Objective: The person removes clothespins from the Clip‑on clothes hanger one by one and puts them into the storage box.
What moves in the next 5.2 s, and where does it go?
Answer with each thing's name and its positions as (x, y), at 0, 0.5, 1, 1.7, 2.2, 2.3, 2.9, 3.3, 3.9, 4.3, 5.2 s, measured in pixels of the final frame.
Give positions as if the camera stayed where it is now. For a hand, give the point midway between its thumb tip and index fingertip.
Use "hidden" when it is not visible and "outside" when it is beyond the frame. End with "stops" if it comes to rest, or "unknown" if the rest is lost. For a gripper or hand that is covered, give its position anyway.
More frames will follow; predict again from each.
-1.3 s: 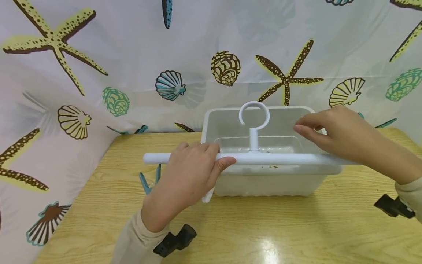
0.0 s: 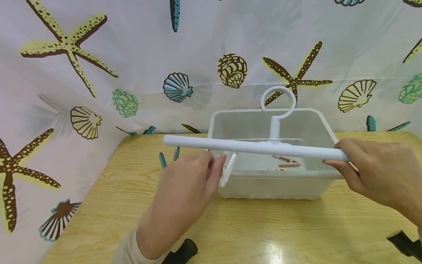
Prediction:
white clip-on clothes hanger: (274, 148) (266, 149) (265, 149) (265, 152) (261, 153) (262, 154) (269, 150) (273, 149) (273, 157) (275, 166) (281, 183)
white clothespin: (227, 171) (221, 173) (219, 171) (212, 165) (213, 169) (213, 170) (214, 166) (225, 169) (218, 160) (210, 144) (211, 134)
gray clothespin: hidden (187, 157) (187, 162) (183, 164) (182, 167) (183, 167) (191, 161) (200, 158) (198, 178) (197, 193) (203, 211)
teal clothespin: (167, 161) (163, 169) (163, 173) (163, 173) (158, 176) (159, 177) (169, 168) (178, 165) (178, 188) (177, 207) (180, 214)
left hand: (208, 164) (205, 168) (213, 168) (204, 165) (201, 171) (202, 171) (201, 169) (206, 168) (202, 160) (194, 145) (195, 138)
right hand: (314, 157) (306, 155) (306, 157) (304, 162) (304, 162) (304, 162) (309, 159) (311, 159) (311, 164) (314, 170) (318, 182)

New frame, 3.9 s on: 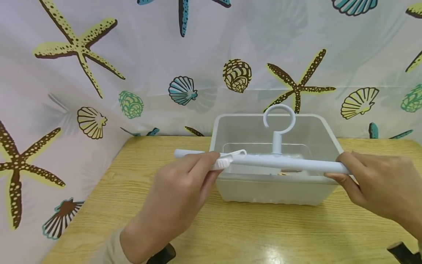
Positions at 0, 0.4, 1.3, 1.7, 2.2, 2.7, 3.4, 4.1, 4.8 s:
white clip-on clothes hanger: (277, 161) (279, 169) (285, 186) (286, 189) (288, 195) (289, 194) (291, 188) (289, 182) (286, 177)
white clothespin: (224, 161) (216, 146) (216, 137) (224, 137) (232, 135) (239, 141) (275, 171) stops
gray clothespin: (202, 179) (201, 194) (206, 212) (206, 216) (209, 221) (212, 220) (214, 213) (209, 213) (211, 199)
teal clothespin: (182, 189) (181, 207) (184, 215) (183, 219) (186, 225) (190, 223) (193, 215) hidden hidden
left hand: (208, 161) (200, 147) (201, 139) (208, 142) (213, 138) (221, 139) (216, 150) (212, 171) (207, 185)
right hand: (315, 168) (318, 174) (322, 186) (323, 187) (325, 190) (326, 191) (328, 187) (326, 183) (324, 179)

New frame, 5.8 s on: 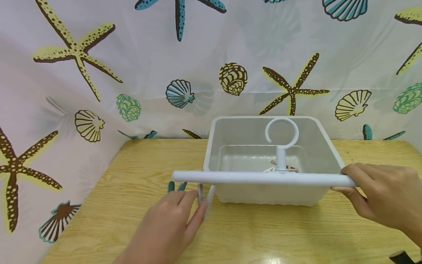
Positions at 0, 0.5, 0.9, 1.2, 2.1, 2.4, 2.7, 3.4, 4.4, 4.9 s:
white clip-on clothes hanger: (282, 177) (281, 177) (277, 177) (275, 179) (278, 179) (276, 181) (272, 182) (277, 178) (281, 182) (280, 184)
gray clothespin: (206, 200) (205, 200) (201, 199) (201, 199) (190, 199) (188, 199) (189, 198) (189, 201) (188, 197) (192, 188)
teal clothespin: (175, 188) (170, 195) (166, 196) (171, 194) (163, 191) (164, 197) (160, 199) (164, 198) (170, 191) hidden
left hand: (193, 194) (194, 201) (191, 195) (197, 195) (189, 195) (185, 193) (180, 193) (182, 197) (180, 195) (182, 187)

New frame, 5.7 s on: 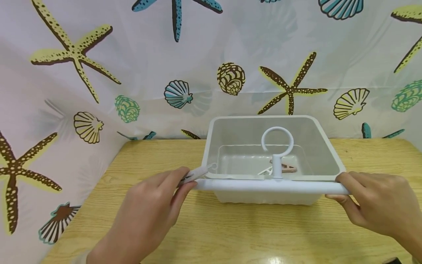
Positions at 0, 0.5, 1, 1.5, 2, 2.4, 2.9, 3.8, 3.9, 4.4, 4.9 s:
white clip-on clothes hanger: (277, 186) (277, 187) (279, 189) (279, 191) (279, 192) (278, 192) (277, 194) (276, 196) (276, 197) (278, 195) (279, 192)
gray clothespin: (195, 175) (199, 164) (200, 152) (212, 143) (222, 137) (224, 137) (225, 141) (242, 139) (243, 135) (240, 162) (240, 162)
left hand: (183, 175) (186, 166) (190, 152) (198, 146) (208, 142) (210, 142) (208, 143) (220, 137) (221, 133) (215, 126) (188, 161)
right hand: (313, 185) (313, 186) (316, 188) (316, 189) (316, 189) (316, 190) (313, 192) (311, 194) (311, 194) (313, 194) (316, 191)

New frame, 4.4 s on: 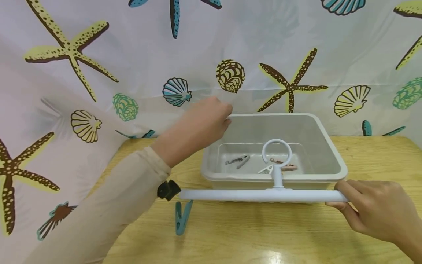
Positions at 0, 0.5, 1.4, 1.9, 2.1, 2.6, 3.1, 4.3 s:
white clip-on clothes hanger: (278, 194) (280, 191) (284, 188) (280, 186) (278, 186) (282, 184) (279, 186) (277, 189)
teal clothespin: (181, 219) (181, 215) (182, 214) (180, 215) (176, 216) (176, 212) (172, 206) (169, 208)
left hand: (215, 125) (187, 160) (172, 190) (180, 195) (178, 198) (178, 203) (172, 202) (168, 203)
right hand: (314, 193) (316, 190) (323, 188) (319, 184) (316, 184) (321, 185) (317, 187) (317, 188)

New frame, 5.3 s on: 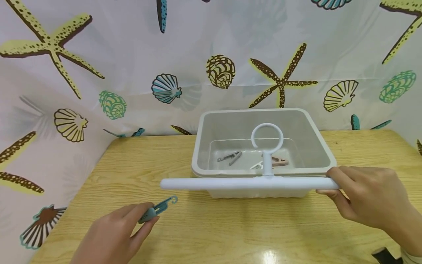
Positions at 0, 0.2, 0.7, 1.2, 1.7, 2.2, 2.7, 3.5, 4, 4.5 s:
white clip-on clothes hanger: (268, 182) (267, 182) (266, 184) (266, 187) (269, 189) stops
teal clothespin: (154, 211) (155, 212) (154, 213) (157, 202) (167, 190) (185, 172) (194, 168) (211, 154) (216, 145) (218, 142)
left hand: (152, 207) (151, 208) (150, 209) (152, 199) (164, 186) (174, 175) (182, 170) (197, 156) (202, 150) (203, 149)
right hand: (306, 180) (306, 181) (304, 182) (304, 186) (306, 187) stops

